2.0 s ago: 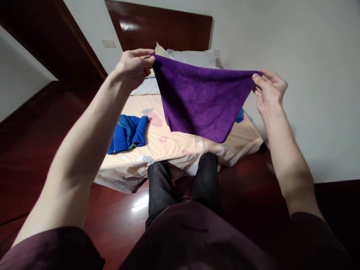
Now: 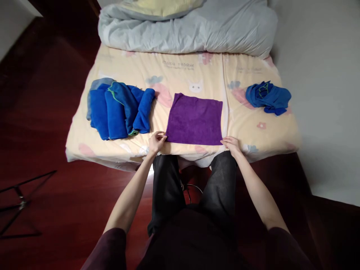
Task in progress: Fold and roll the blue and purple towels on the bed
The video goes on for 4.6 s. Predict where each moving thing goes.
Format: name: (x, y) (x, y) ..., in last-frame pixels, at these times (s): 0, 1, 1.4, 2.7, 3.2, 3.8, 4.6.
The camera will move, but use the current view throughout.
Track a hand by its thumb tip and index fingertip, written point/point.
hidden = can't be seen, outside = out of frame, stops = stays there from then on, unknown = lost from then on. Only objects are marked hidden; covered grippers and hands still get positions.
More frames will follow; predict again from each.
left hand: (167, 137)/(164, 134) (174, 106)/(170, 103) (173, 98)/(170, 98) (192, 119)/(191, 111) (182, 103)/(176, 96) (181, 148)/(181, 138) (169, 141)/(172, 138)
right hand: (217, 141)/(224, 140) (217, 119)/(223, 119) (214, 105)/(217, 106) (209, 116)/(209, 108) (209, 114)/(214, 105) (210, 143)/(211, 132) (222, 143)/(216, 139)

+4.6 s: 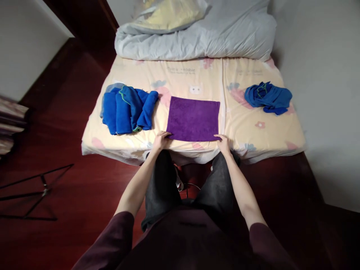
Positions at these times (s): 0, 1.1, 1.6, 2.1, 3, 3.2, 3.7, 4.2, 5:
purple towel: (193, 119) (192, 125) stops
left hand: (169, 138)/(172, 135) (163, 134)/(164, 135) (165, 135)/(165, 136) (165, 134)/(164, 136) (175, 143)/(176, 137) (175, 145)/(177, 135) (168, 142)/(173, 135) (169, 138)/(171, 135) (164, 133)/(164, 134)
right hand: (219, 141)/(214, 136) (216, 136)/(218, 139) (217, 137)/(218, 140) (217, 137)/(218, 139) (212, 142)/(210, 138) (209, 144)/(206, 138) (216, 142)/(209, 135) (217, 142)/(210, 135) (215, 134)/(216, 135)

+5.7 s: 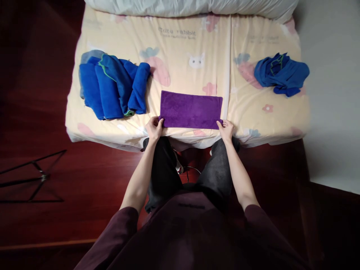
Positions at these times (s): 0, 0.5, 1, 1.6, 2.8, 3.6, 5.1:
left hand: (163, 118)/(160, 119) (163, 118)/(160, 119) (163, 119)/(160, 117) (163, 121)/(168, 120) (168, 122)/(170, 117) (166, 119)/(164, 116) (164, 117)/(162, 114)
right hand: (217, 120)/(219, 122) (216, 121)/(219, 122) (217, 121)/(220, 122) (218, 122)/(221, 118) (217, 126)/(211, 118) (216, 124)/(214, 119) (215, 119)/(219, 117)

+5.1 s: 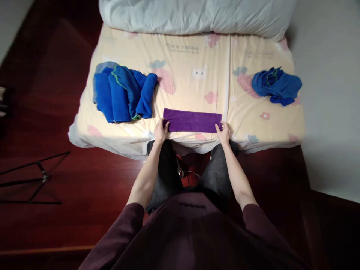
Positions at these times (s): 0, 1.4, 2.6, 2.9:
left hand: (168, 121)/(167, 119) (169, 132)/(175, 123) (166, 121)/(164, 121) (164, 123)/(159, 120)
right hand: (216, 124)/(219, 123) (217, 132)/(212, 123) (216, 125)/(217, 125) (218, 126)/(219, 120)

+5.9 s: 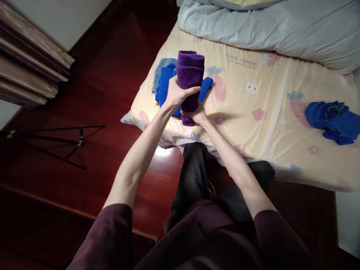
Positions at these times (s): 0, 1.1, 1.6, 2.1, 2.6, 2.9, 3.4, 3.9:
purple towel: (190, 84) (199, 103) stops
blue towel with white tag: (337, 121) (337, 121) (337, 121) (346, 123) outside outside outside outside
left hand: (202, 88)/(190, 82) (206, 157)/(208, 155) (201, 171)/(201, 166) (205, 171)/(205, 167) (203, 182)/(203, 177) (244, 187)/(241, 178) outside outside
right hand: (179, 111)/(187, 100) (245, 137)/(245, 132) (311, 137)/(318, 132) outside unknown

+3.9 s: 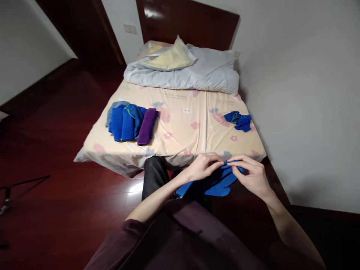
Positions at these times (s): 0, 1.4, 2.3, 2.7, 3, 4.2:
blue towel with white tag: (213, 181) (164, 177) (173, 179) (171, 181) (176, 156) (203, 120)
left hand: (225, 163)/(224, 166) (115, 179)/(124, 178) (112, 179)/(118, 175) (104, 171)/(106, 170) (108, 137)/(103, 135) (151, 103)/(149, 105)
right hand: (233, 166)/(224, 165) (209, 191)/(206, 190) (229, 178)/(229, 179) (231, 187)/(231, 185) (248, 152)/(247, 151) (257, 121)/(258, 120)

